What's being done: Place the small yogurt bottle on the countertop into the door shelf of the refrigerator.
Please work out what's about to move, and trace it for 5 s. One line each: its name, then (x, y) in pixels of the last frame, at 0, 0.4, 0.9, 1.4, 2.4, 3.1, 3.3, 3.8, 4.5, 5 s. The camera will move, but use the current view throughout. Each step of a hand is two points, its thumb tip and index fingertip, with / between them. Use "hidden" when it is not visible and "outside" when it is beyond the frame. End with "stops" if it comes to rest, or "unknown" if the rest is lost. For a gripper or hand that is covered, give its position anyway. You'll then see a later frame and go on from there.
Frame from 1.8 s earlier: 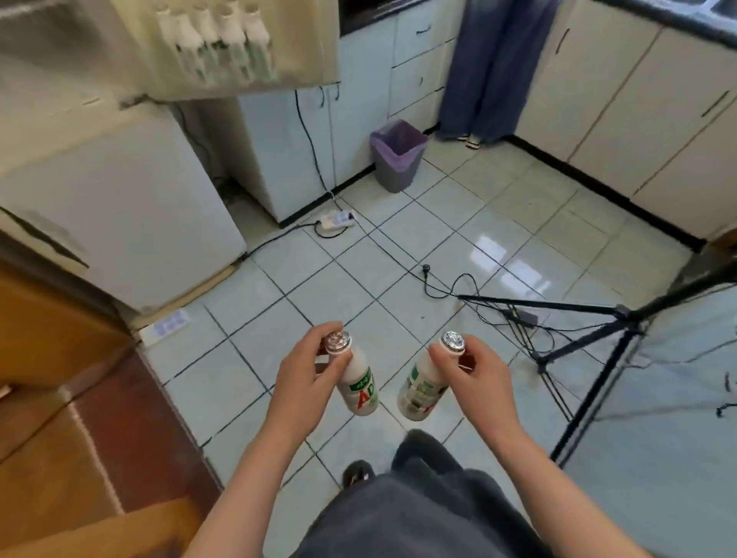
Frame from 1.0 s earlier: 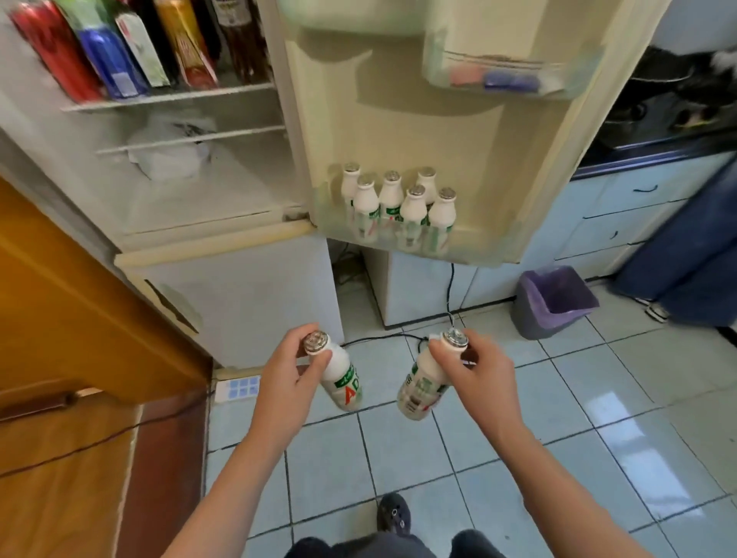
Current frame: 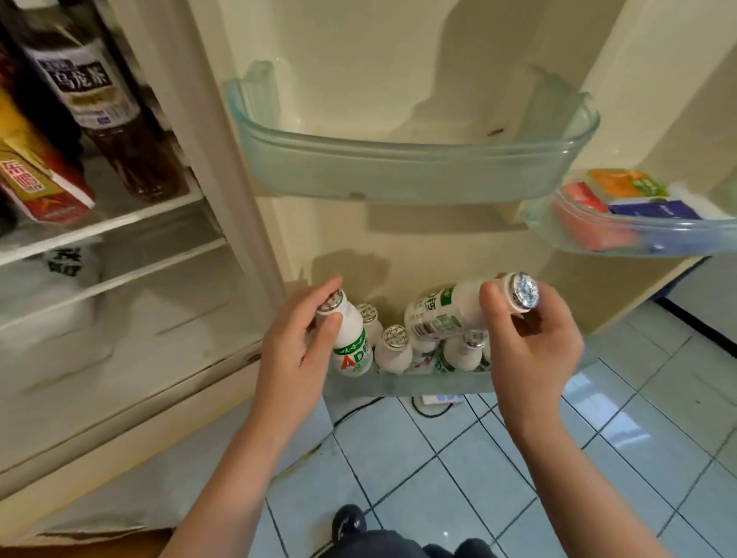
small white AD yogurt bottle: (348, 337) (346, 333) (347, 343) (338, 354) (333, 355) (340, 356) stops
small white AD yogurt bottle: (461, 308) (413, 284) (396, 306) (393, 312) stops
small white AD yogurt bottle: (368, 323) (368, 323) (368, 323) (368, 323) (368, 323) (368, 323) (361, 323) (344, 317) stops
left hand: (337, 314)/(345, 278) (341, 313)/(351, 279) (346, 330)/(358, 302) (317, 330)/(317, 314) (309, 292)/(258, 247) (307, 294)/(254, 248) (307, 295)/(254, 250) (309, 295)/(259, 248) stops
right hand: (494, 287)/(497, 294) (413, 259)/(425, 251) (379, 295)/(404, 295) (385, 292)/(402, 287) (321, 349)/(333, 328) (364, 308)/(354, 282) (359, 315)/(346, 297) (330, 307)/(337, 292) (380, 291)/(376, 276) (393, 345)/(395, 324)

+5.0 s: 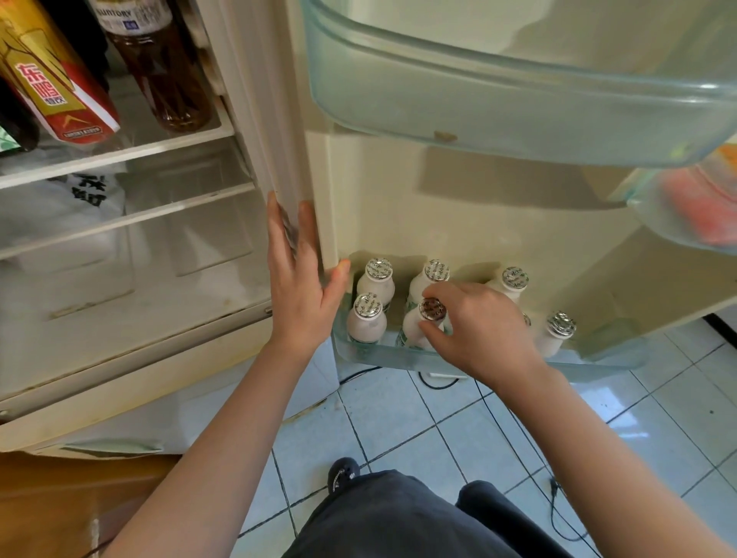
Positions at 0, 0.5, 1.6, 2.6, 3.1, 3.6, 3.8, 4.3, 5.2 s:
small white AD yogurt bottle: (428, 285) (428, 285) (428, 285) (422, 288) (413, 286) stops
small white AD yogurt bottle: (421, 324) (409, 324) stops
right hand: (425, 320)/(429, 298) (393, 303)/(427, 288) (394, 298)/(423, 318) (412, 271)/(430, 260) (401, 268)/(414, 256) (437, 268)/(445, 257) (457, 311)/(448, 281) (435, 318)/(445, 299) (442, 312)/(453, 290)

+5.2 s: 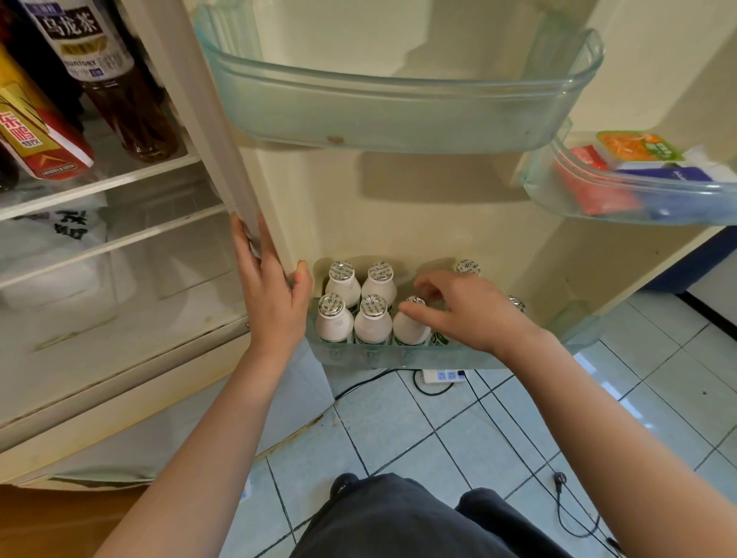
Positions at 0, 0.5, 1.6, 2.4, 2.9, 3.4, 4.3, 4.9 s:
small white AD yogurt bottle: hidden (457, 324) (451, 284) (416, 285) stops
small white AD yogurt bottle: (464, 273) (464, 273) (464, 273) (464, 273) (464, 273) (464, 273) (463, 314) (454, 330)
left hand: (300, 262)/(263, 217) (304, 262)/(272, 219) (303, 261)/(277, 226) (303, 261)/(272, 221) (302, 261)/(276, 225) (301, 264)/(274, 222) (301, 263)/(264, 217) (299, 262)/(265, 220)
right hand: (398, 303)/(411, 284) (445, 297)/(457, 284) (440, 251)/(440, 234) (412, 280)/(398, 270) (407, 279)/(411, 258) (405, 281)/(405, 265) (465, 280)/(457, 258) (445, 309)/(444, 298)

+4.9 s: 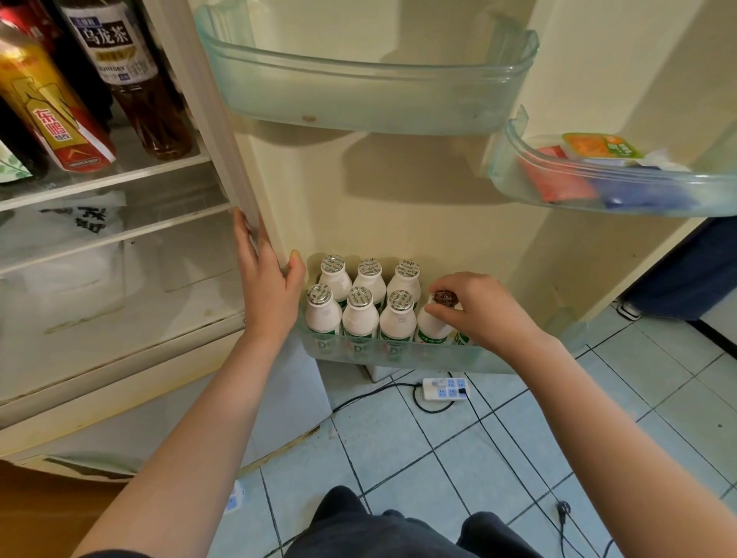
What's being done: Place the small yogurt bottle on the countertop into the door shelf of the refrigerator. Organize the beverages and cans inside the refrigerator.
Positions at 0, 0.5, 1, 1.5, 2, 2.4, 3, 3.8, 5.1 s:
small white AD yogurt bottle: (465, 337) (474, 330) (483, 322) (459, 288) (459, 286) (441, 282) (442, 280) (433, 271) hidden
left hand: (292, 251)/(262, 211) (289, 252)/(260, 213) (292, 252)/(261, 215) (291, 252)/(259, 215) (292, 252)/(256, 215) (292, 253)/(255, 214) (293, 253)/(258, 215) (201, 283)/(207, 268) outside
right hand: (428, 301)/(429, 292) (425, 310)/(425, 288) (485, 312)/(489, 293) (460, 282)/(454, 254) (454, 266)/(463, 264) (435, 273)/(442, 273) (445, 259)/(440, 269) (337, 255)/(326, 261) outside

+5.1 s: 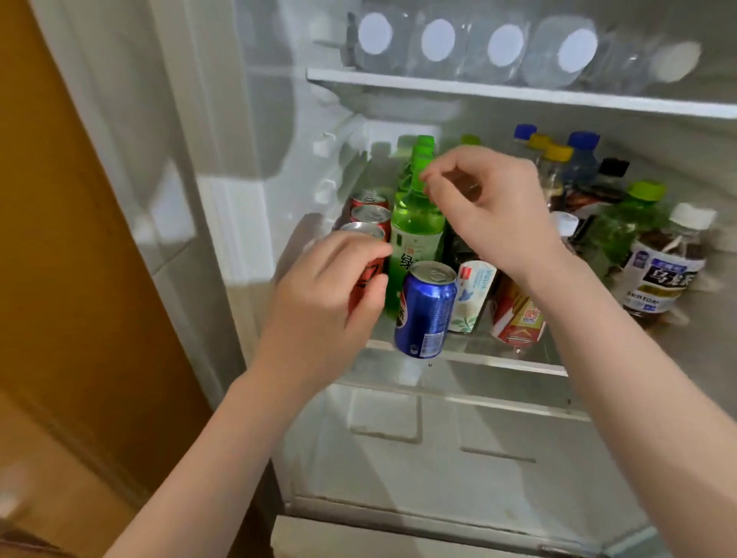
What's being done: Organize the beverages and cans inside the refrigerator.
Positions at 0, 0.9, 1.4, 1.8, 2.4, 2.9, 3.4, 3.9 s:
slim red cola can: (367, 204) (369, 198) (372, 195) (375, 183) (371, 180) (367, 176) (370, 164) (370, 164)
left hand: (375, 268)/(384, 247) (273, 143)/(284, 101) (335, 227)/(357, 191) (374, 256)/(374, 216) (379, 256)/(379, 231) (377, 257)/(380, 231) (379, 258)/(380, 233) (375, 268)/(365, 229)
right hand: (433, 176)/(418, 179) (355, 207)/(362, 189) (365, 201)/(367, 188) (370, 181)/(371, 175) (368, 189)/(370, 181) (371, 189)/(378, 180) (365, 167)/(375, 158) (376, 212)/(355, 191)

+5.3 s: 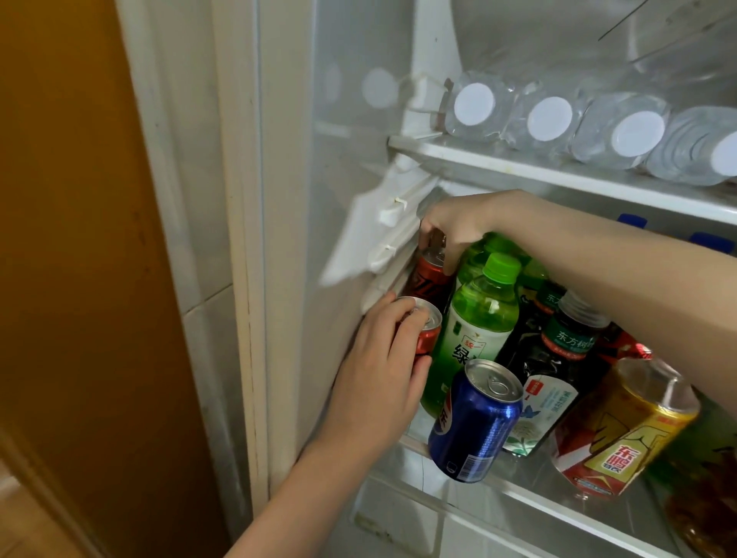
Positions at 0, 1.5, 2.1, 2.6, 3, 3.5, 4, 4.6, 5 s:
slim red cola can: (421, 330) (422, 335) (416, 364) (398, 373) (405, 338) (413, 324) (411, 318) (416, 328) (416, 328)
left hand: (423, 355)/(421, 310) (422, 365)/(423, 303) (400, 372)/(411, 318) (324, 328)/(276, 258) (321, 331)/(279, 262) (323, 329)/(286, 264) (322, 327)/(285, 264) (327, 329)/(290, 270) (361, 386)/(336, 355)
right hand: (446, 273)/(423, 247) (438, 229)/(432, 221) (425, 323)/(400, 269) (411, 348)/(385, 300) (426, 311)/(404, 269) (434, 299)/(414, 260) (430, 296)/(413, 257) (448, 261)/(426, 226) (534, 269)/(523, 241)

